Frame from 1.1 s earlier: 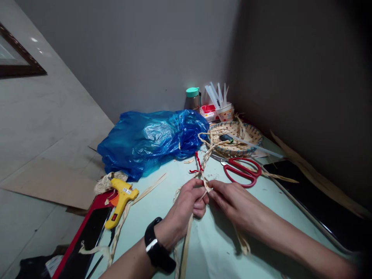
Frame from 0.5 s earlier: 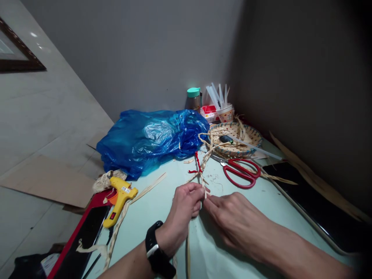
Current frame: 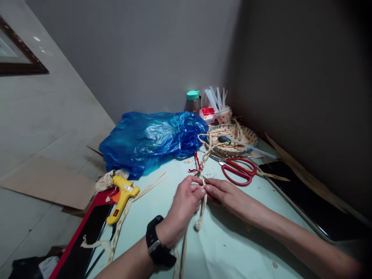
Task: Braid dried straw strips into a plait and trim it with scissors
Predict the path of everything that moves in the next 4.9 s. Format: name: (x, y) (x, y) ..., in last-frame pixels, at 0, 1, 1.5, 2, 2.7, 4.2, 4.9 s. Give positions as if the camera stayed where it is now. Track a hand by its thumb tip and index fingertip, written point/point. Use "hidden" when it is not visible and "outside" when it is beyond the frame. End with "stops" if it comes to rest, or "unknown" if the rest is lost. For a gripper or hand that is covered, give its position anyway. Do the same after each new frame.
braided straw plait: (202, 177) (205, 176) (200, 175) (200, 185) (203, 179) (207, 170) (208, 158)
left hand: (210, 188)/(204, 184) (201, 187)/(200, 192) (211, 189)/(208, 189) (207, 194)/(205, 196) (210, 194)/(209, 192) (175, 206)/(175, 209) (202, 84)/(205, 90)

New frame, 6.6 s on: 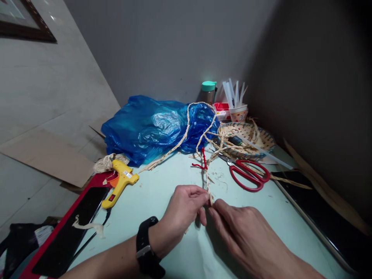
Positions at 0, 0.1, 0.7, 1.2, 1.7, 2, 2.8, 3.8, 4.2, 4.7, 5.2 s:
dried straw strip: (325, 188) (325, 188) (325, 188) (325, 188) (325, 188) (325, 188) (325, 188) (331, 178) (253, 196) (227, 218) (233, 230)
left hand: (211, 195)/(214, 205) (211, 194)/(213, 203) (212, 205)/(212, 198) (213, 211)/(217, 222) (209, 192)/(209, 201) (220, 200)/(217, 200) (219, 197)/(215, 205) (215, 195)/(206, 185) (218, 198)/(216, 192) (220, 201)/(215, 197) (222, 200)/(218, 200)
right hand: (209, 212)/(212, 222) (210, 220)/(205, 220) (206, 193)/(208, 207) (211, 196)/(216, 216) (214, 195)/(216, 211) (213, 199)/(214, 214) (231, 197)/(236, 210) (301, 158)/(306, 162) (243, 179)/(247, 183) (218, 204)/(224, 208) (215, 214)/(224, 212)

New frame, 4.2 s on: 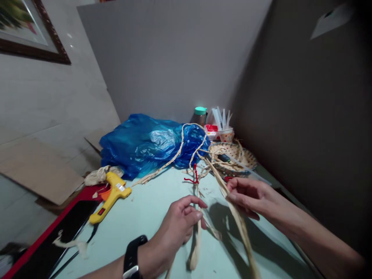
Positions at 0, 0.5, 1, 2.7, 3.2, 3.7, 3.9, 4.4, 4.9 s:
dried straw strip: (234, 208) (214, 233) (219, 244) (271, 218) (254, 222) (195, 211) (209, 201) (206, 221) (212, 248)
left hand: (205, 211)/(205, 206) (208, 214)/(203, 211) (209, 213)/(206, 214) (205, 216)/(201, 216) (204, 216)/(198, 217) (204, 215)/(199, 215) (201, 212)/(196, 202) (203, 211)/(200, 212) (200, 207)/(199, 209)
right hand: (225, 192)/(231, 197) (206, 217)/(211, 222) (202, 227)/(211, 226) unknown

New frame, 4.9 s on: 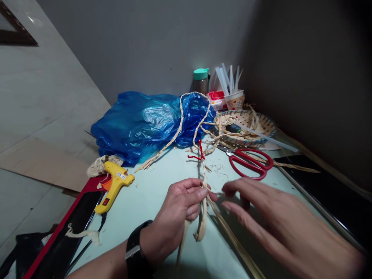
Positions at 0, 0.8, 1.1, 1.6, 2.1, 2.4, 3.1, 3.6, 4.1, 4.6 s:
braided straw plait: (203, 172) (206, 175) (206, 176) (208, 178) (206, 176) (206, 175) (211, 177) (212, 175) (210, 175) (208, 178)
dried straw strip: (228, 229) (218, 199) (218, 200) hidden hidden hidden hidden hidden hidden hidden
left hand: (210, 188)/(209, 189) (216, 191)/(209, 194) (217, 191)/(210, 194) (216, 195)/(215, 199) (217, 192)/(214, 194) (217, 199)/(214, 196) (214, 204)/(215, 221) (213, 202)/(216, 212) (221, 197)/(219, 197) (218, 202)/(217, 214)
right hand: (224, 204)/(225, 205) (220, 201)/(224, 223) (221, 205)/(228, 224) (229, 220)/(216, 221) (211, 194)/(214, 204) (211, 193)/(206, 209) (216, 194)/(222, 217) (216, 196)/(220, 214) (217, 201)/(218, 215) (228, 208)/(236, 223)

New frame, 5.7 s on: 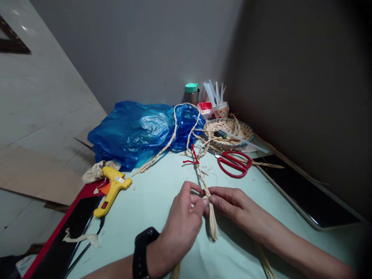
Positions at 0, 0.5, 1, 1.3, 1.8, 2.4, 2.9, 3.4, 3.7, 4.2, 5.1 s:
dried straw strip: (289, 161) (289, 161) (289, 161) (289, 161) (289, 161) (289, 161) (289, 161) (278, 130) (284, 171) (239, 231) (228, 226)
left hand: (211, 196)/(208, 198) (214, 214)/(219, 227) (206, 191)/(206, 204) (212, 194)/(214, 202) (211, 196)/(211, 208) (212, 195)/(208, 207) (213, 193)/(209, 210) (214, 193)/(209, 209) (213, 195)/(209, 208) (209, 201)/(212, 207) (214, 199)/(212, 208)
right hand: (206, 197)/(206, 209) (207, 196)/(208, 215) (213, 193)/(212, 213) (212, 202)/(208, 218) (213, 201)/(215, 209) (221, 202)/(226, 216) (274, 149)/(272, 151) (280, 132)/(280, 142) (263, 147)/(262, 160) (226, 223)/(221, 219) (236, 260)/(226, 250)

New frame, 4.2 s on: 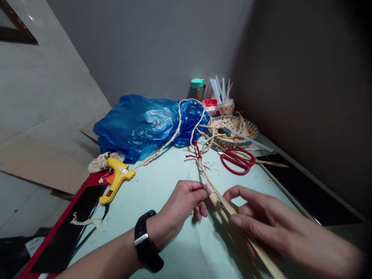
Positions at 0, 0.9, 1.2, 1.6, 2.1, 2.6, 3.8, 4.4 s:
dried straw strip: (239, 222) (229, 217) (230, 219) (227, 232) (231, 234) (230, 222) hidden hidden
left hand: (211, 194)/(213, 200) (216, 192)/(213, 200) (219, 193)/(217, 198) (217, 194)/(219, 200) (216, 194)/(218, 197) (218, 192)/(215, 200) (220, 193)/(216, 203) (213, 197)/(206, 188)
right hand: (226, 213)/(222, 211) (234, 250)/(224, 240) (238, 213)/(234, 212) (222, 194)/(225, 207) (226, 192)/(230, 207) (223, 198)/(230, 215) (216, 225)/(209, 219) (207, 198)/(198, 201)

